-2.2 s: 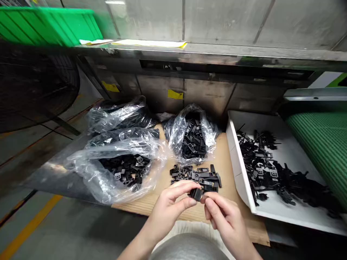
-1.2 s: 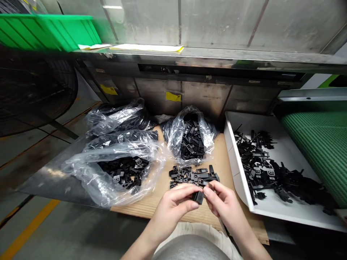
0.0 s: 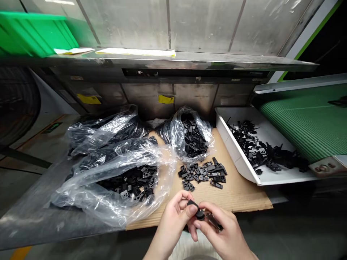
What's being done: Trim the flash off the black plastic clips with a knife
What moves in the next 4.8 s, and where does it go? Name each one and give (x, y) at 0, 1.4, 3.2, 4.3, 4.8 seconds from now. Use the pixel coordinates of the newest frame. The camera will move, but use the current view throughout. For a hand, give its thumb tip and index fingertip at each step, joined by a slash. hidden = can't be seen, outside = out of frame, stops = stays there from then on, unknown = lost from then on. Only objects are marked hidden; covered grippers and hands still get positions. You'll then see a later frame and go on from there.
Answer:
small trimming knife: (214, 221) (252, 194) (224, 184) (247, 176) (246, 181)
black plastic clip: (196, 210) (235, 193) (198, 172) (234, 176) (233, 181)
left hand: (196, 201)/(192, 204) (231, 179)/(242, 199) (199, 174)/(191, 178) (227, 170)/(232, 172) (234, 183)/(233, 175)
right hand: (198, 221)/(193, 213) (241, 185)/(233, 193) (216, 184)/(211, 182) (238, 178)/(229, 182) (236, 182)/(228, 182)

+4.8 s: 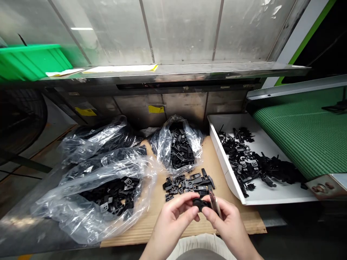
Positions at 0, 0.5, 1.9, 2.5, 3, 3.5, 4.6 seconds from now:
small trimming knife: (215, 206) (214, 206) (215, 206) (207, 207) (209, 213) (212, 210) (224, 190)
black plastic clip: hidden hidden (203, 200) (196, 202) (190, 208) (187, 213) (189, 219)
left hand: (198, 208)/(201, 197) (198, 209)/(199, 200) (136, 190)/(131, 182) (198, 205)/(202, 197) (194, 213)/(197, 203) (193, 219)/(188, 216) (184, 228)/(191, 219)
right hand: (202, 207)/(197, 204) (201, 209)/(197, 206) (213, 209)/(209, 202) (200, 211)/(198, 204) (214, 221)/(204, 210) (216, 215)/(208, 211) (224, 201)/(221, 195)

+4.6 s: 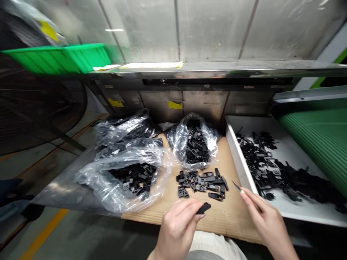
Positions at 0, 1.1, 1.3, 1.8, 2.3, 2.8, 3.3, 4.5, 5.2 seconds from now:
small trimming knife: (241, 189) (205, 202) (205, 198) (221, 227) (232, 218) (222, 209) (228, 192) (229, 192) (224, 195)
black plastic clip: (203, 209) (198, 211) (186, 206) (194, 211) (204, 209) (205, 202) (209, 205) (205, 199) (202, 193)
left hand: (201, 212)/(209, 206) (193, 219)/(197, 210) (181, 210)/(186, 206) (188, 214)/(197, 212) (203, 215)/(211, 211) (202, 202)/(212, 201) (206, 202)/(216, 200) (210, 191)/(210, 191) (204, 184)/(206, 188)
right hand: (240, 199)/(236, 193) (197, 203)/(193, 212) (199, 200)/(196, 195) (208, 223)/(203, 213) (222, 218)/(215, 201) (229, 215)/(217, 204) (233, 194)/(224, 188) (218, 190)/(220, 202) (230, 200)/(219, 195)

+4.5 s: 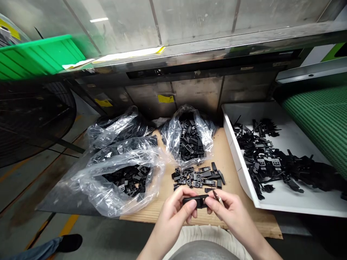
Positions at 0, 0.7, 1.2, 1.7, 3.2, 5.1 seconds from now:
small trimming knife: (218, 199) (213, 202) (210, 201) (210, 190) (213, 185) (217, 187)
black plastic clip: (196, 201) (192, 196) (193, 197) (195, 187) (193, 184) hidden
left hand: (195, 200)/(197, 198) (189, 192)/(193, 195) (192, 193)/(196, 197) (193, 184)/(197, 189) (191, 181)/(195, 185) unknown
right hand: (205, 197)/(208, 210) (219, 207)/(208, 201) (215, 205)/(205, 199) (215, 193)/(205, 190) (217, 188)/(211, 189) (218, 191)/(208, 183)

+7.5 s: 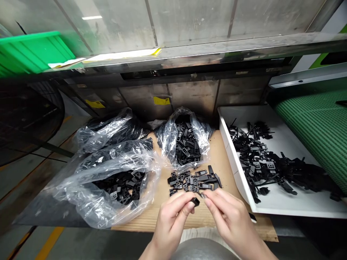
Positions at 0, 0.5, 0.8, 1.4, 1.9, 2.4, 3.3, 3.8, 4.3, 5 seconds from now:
small trimming knife: (205, 196) (210, 198) (204, 212) (206, 212) (209, 202) (211, 211) (226, 210) (233, 201) (212, 198) (208, 210)
black plastic clip: (195, 202) (195, 204) (192, 208) (192, 210) (194, 211) (192, 209) (215, 222) (219, 221) (192, 202) (182, 183)
left hand: (194, 204)/(201, 207) (195, 200)/(200, 210) (191, 204)/(195, 215) (193, 205)/(196, 219) (195, 207)/(198, 220) (193, 205)/(196, 219) (216, 216)/(218, 230) (223, 218)/(224, 223) (198, 204)/(203, 205) (186, 183)/(187, 177)
right hand: (210, 201)/(201, 197) (211, 201)/(203, 207) (209, 216)/(199, 218) (210, 216)/(201, 216) (211, 208)/(203, 207) (213, 216)/(204, 216) (229, 211)/(220, 214) (220, 199)/(227, 210) (197, 198)/(194, 192) (200, 207)/(203, 218)

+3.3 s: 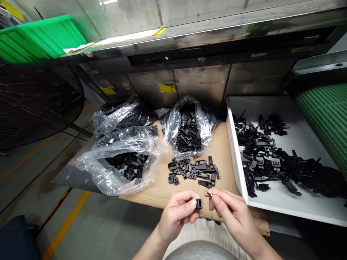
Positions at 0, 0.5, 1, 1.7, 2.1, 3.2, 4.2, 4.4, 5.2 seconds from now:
small trimming knife: (211, 196) (222, 190) (200, 184) (199, 195) (204, 205) (210, 196) (210, 191) (208, 190) (212, 188)
black plastic clip: (198, 204) (203, 204) (181, 185) (177, 168) (182, 137) hidden hidden hidden hidden
black plastic clip: (205, 184) (205, 184) (205, 184) (205, 184) (205, 184) (194, 188) (195, 184) stops
left hand: (199, 199)/(200, 212) (207, 203)/(209, 208) (187, 187)/(192, 189) (180, 168)/(183, 164) (181, 142)/(180, 134) (193, 191)/(198, 187) (192, 194)/(199, 185) (193, 194)/(200, 183) (190, 183)/(197, 181)
right hand: (214, 198)/(205, 199) (209, 186)/(213, 197) (186, 182)/(184, 176) (192, 192)/(193, 202) (201, 202)/(198, 208) (198, 185)/(199, 200) (215, 197)/(206, 185) (210, 196)/(204, 185) (210, 189)/(202, 186)

